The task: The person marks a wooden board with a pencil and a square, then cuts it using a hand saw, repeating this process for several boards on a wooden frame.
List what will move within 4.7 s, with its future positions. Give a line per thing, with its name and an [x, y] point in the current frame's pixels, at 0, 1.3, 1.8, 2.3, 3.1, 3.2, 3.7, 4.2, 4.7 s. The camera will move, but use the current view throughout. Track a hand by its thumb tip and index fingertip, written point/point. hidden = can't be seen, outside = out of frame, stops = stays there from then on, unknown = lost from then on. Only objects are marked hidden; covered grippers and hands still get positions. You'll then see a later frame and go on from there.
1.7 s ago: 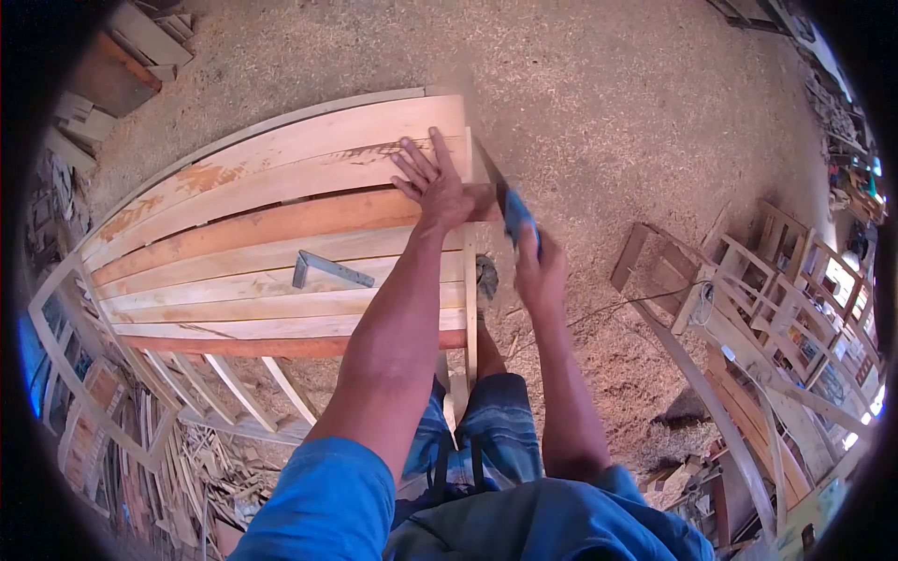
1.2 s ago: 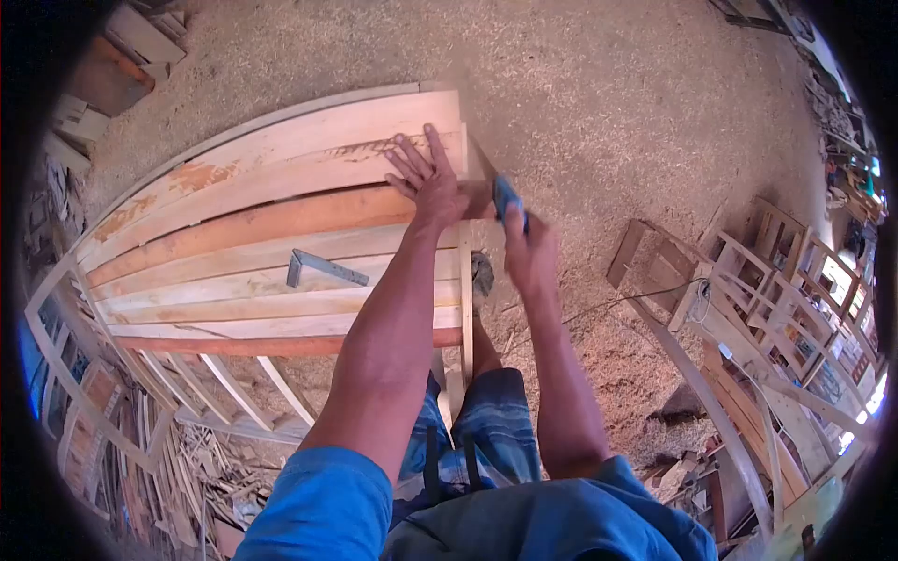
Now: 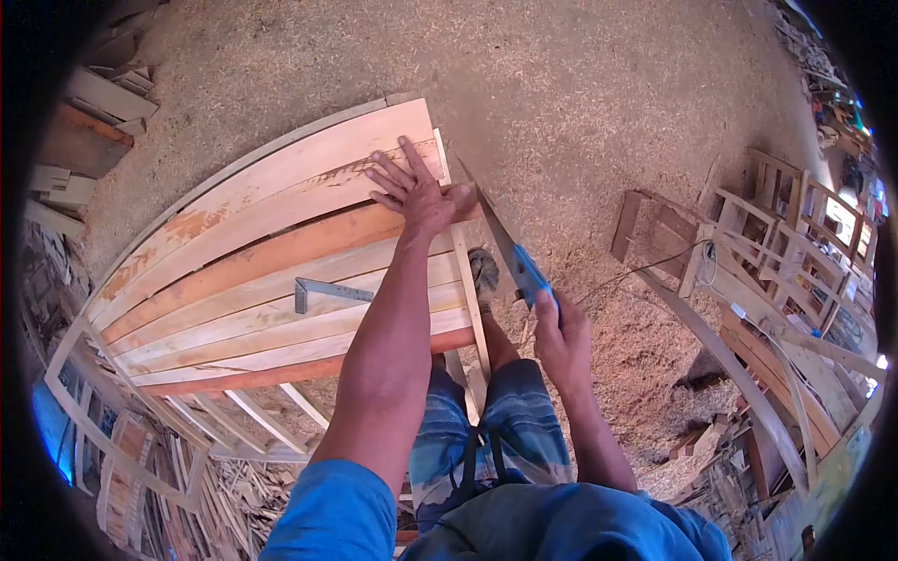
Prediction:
hand saw with blue handle: [514, 252] [482, 192] [485, 206] [484, 208] [528, 314] [516, 290] [518, 294] [516, 294] [498, 263]
long orange wooden board: [258, 261] [267, 255] [271, 256] [266, 257] [268, 258] [270, 257] [277, 255] [277, 254] [253, 279]
left hand: [458, 189]/[399, 140] [456, 195]/[397, 145] [461, 191]/[397, 140] [462, 193]/[396, 143] [463, 192]/[399, 141] [463, 195]/[400, 143] [462, 193]/[399, 142] [462, 191]/[400, 142] [416, 176]/[370, 150]
right hand: [543, 286]/[534, 296] [501, 220]/[502, 237] [502, 233]/[504, 243] [504, 239]/[507, 250] [553, 371]/[550, 366] [543, 340]/[541, 350] [546, 342]/[542, 350] [536, 344]/[533, 340] [481, 347]/[492, 315]

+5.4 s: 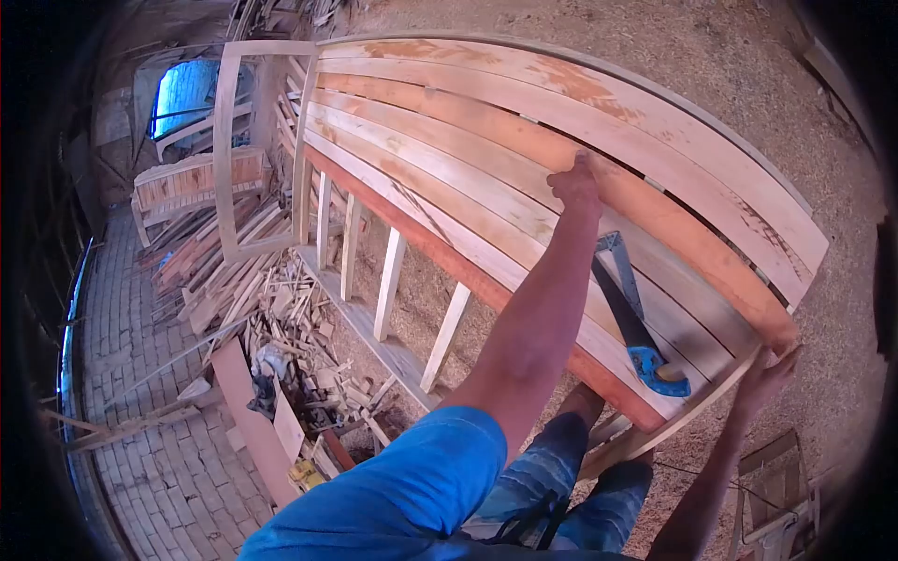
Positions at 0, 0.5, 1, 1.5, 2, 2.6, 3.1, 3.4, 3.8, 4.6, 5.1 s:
hand saw with blue handle: [631, 330] [631, 330] [631, 330] [631, 330] [631, 330] [631, 330] [631, 330] [631, 330] [629, 313] [729, 467] [775, 426]
long orange wooden board: [540, 144] [521, 135] [511, 132] [628, 176] [695, 213] [709, 227] [700, 211] [686, 203] [676, 212] [636, 193] [649, 194]
left hand: [582, 154]/[560, 180] [556, 161]/[555, 164] [544, 161]/[542, 155] [556, 174]/[555, 165] [726, 276]/[731, 237] [738, 303]/[752, 268] [741, 302]/[750, 266] [730, 300]/[747, 263] [716, 305]/[739, 269] [697, 242]/[667, 197] [778, 291]/[746, 237]
right hand: [769, 341]/[799, 341] [770, 310]/[797, 329] [763, 314]/[786, 314] [764, 317]/[784, 311] [774, 320]/[776, 317] [770, 305]/[769, 308] [768, 304]/[773, 314] [762, 304]/[771, 315] [656, 383]/[670, 368] [697, 539]/[709, 514] [742, 491]/[765, 470]

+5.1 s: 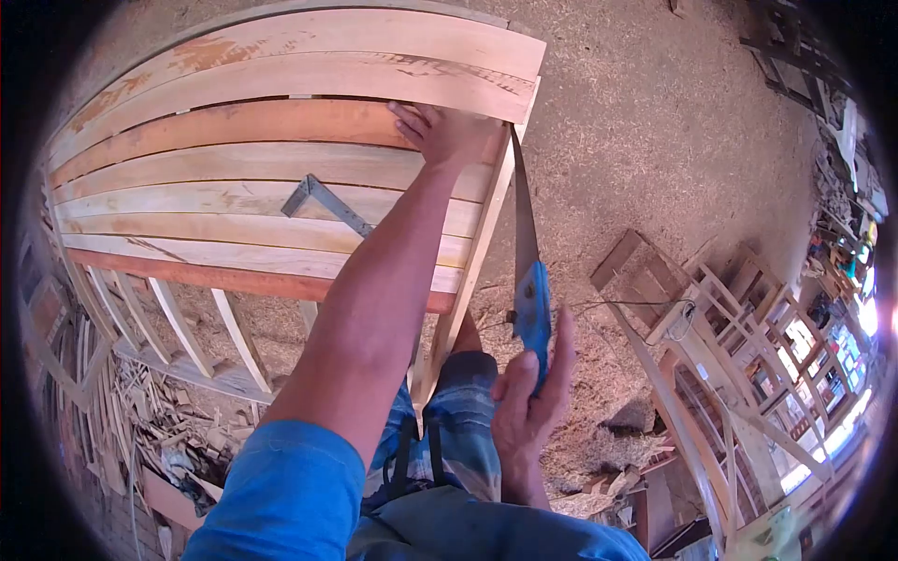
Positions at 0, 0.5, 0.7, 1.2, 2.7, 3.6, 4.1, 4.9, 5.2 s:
hand saw with blue handle: [529, 264] [523, 186] [541, 214] [559, 210] [556, 202] [550, 179] [535, 151] [526, 151] [535, 165]
left hand: [497, 117]/[433, 86] [493, 117]/[438, 85] [495, 117]/[443, 84] [492, 120]/[458, 97] [494, 126]/[464, 107] [491, 141]/[471, 123] [499, 127]/[473, 113] [458, 148]/[446, 102] [472, 148]/[452, 96]
right hand: [532, 352]/[559, 313] [538, 259]/[550, 228] [563, 304]/[569, 264] [562, 305]/[570, 268] [559, 283]/[550, 280] [555, 244]/[546, 246] [538, 189]/[533, 196] [524, 185]/[521, 187] [539, 211]/[535, 210]

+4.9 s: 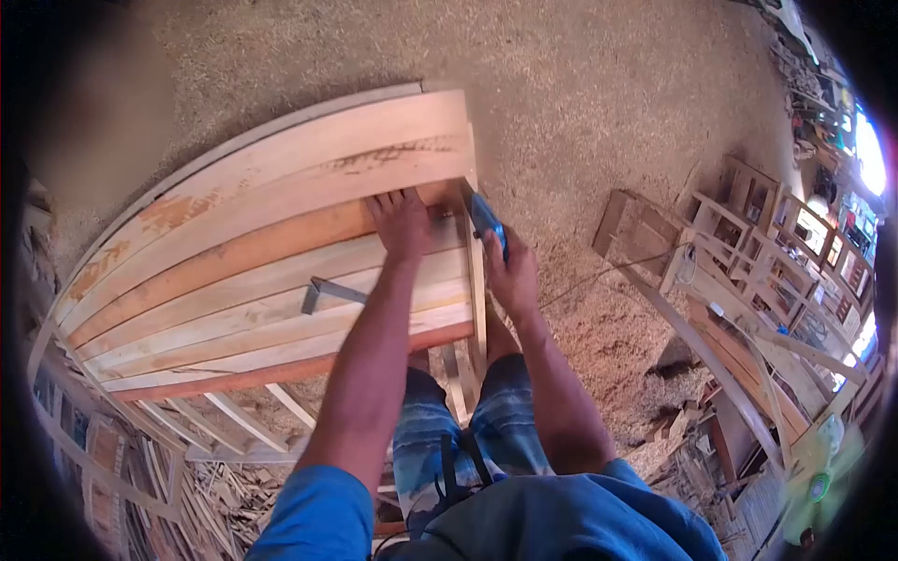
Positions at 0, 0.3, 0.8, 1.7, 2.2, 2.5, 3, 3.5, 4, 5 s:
hand saw with blue handle: [480, 212] [488, 236] [475, 207] [483, 240] [488, 246] [471, 205] [491, 256] [502, 287] [499, 284] [509, 321]
left hand: [425, 207]/[398, 171] [437, 206]/[401, 166] [431, 214]/[399, 171] [434, 213]/[399, 170] [438, 214]/[400, 166] [420, 213]/[398, 169] [439, 212]/[401, 169] [438, 214]/[398, 167] stops
right hand: [490, 238]/[489, 235] [505, 270]/[504, 261] [487, 224]/[489, 227] [495, 273]/[496, 271] [507, 278]/[502, 267] [481, 217]/[482, 224] [508, 287]/[507, 292] [520, 322]/[516, 322] [520, 328]/[519, 325] [530, 385]/[526, 378]

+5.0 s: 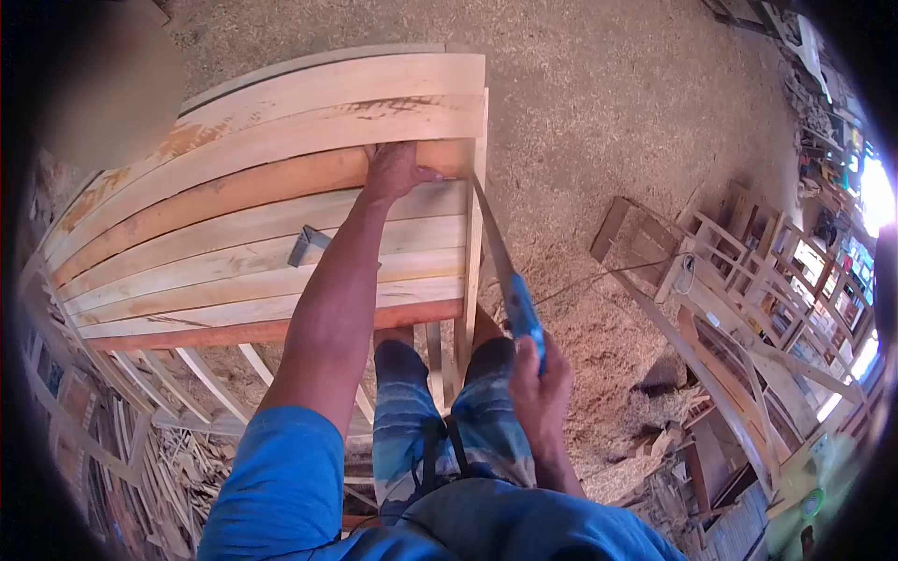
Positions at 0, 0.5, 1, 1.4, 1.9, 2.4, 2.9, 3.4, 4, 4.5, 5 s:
hand saw with blue handle: [508, 278] [528, 310] [499, 289] [492, 253] [502, 239] [492, 193] [500, 232] [504, 227] [501, 219] [507, 248] [490, 192]
left hand: [443, 182]/[422, 122] [436, 179]/[421, 116] [435, 181]/[418, 118] [437, 178]/[421, 119] [435, 174]/[418, 120] [437, 172]/[421, 118] [433, 163]/[415, 113] [437, 171]/[417, 118] stops
right hand: [525, 349]/[520, 345] [550, 381]/[546, 357] [504, 355]/[505, 336] [506, 311]/[498, 320] [522, 282]/[514, 302] [511, 230]/[508, 238] [521, 262]/[514, 269] [523, 264]/[517, 273] [520, 257]/[518, 259] [531, 294]/[522, 312] [501, 218]/[500, 226]

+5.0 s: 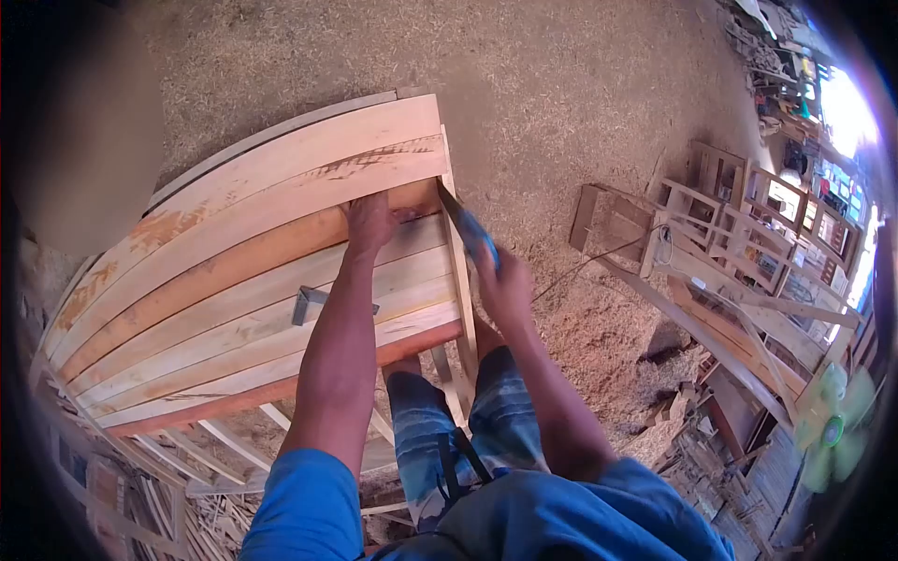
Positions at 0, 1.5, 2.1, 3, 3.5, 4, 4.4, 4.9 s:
hand saw with blue handle: [466, 227] [476, 254] [471, 241] [465, 227] [469, 237] [492, 277] [578, 364] [624, 369]
long orange wooden board: [227, 268] [228, 262] [235, 261] [227, 264] [236, 265] [227, 271] [230, 279] [219, 347]
left hand: [411, 215]/[383, 172] [410, 212]/[381, 169] [410, 212]/[382, 170] [408, 210]/[380, 168] [415, 219]/[387, 175] [409, 216]/[380, 173] [408, 219]/[377, 174] [428, 346]/[385, 327]
right hand: [480, 250]/[481, 255] [495, 282]/[492, 289] [486, 262]/[491, 273] [479, 240]/[484, 254] [481, 256]/[487, 269] [516, 312]/[517, 317] [604, 424]/[602, 410] [652, 393]/[640, 401]

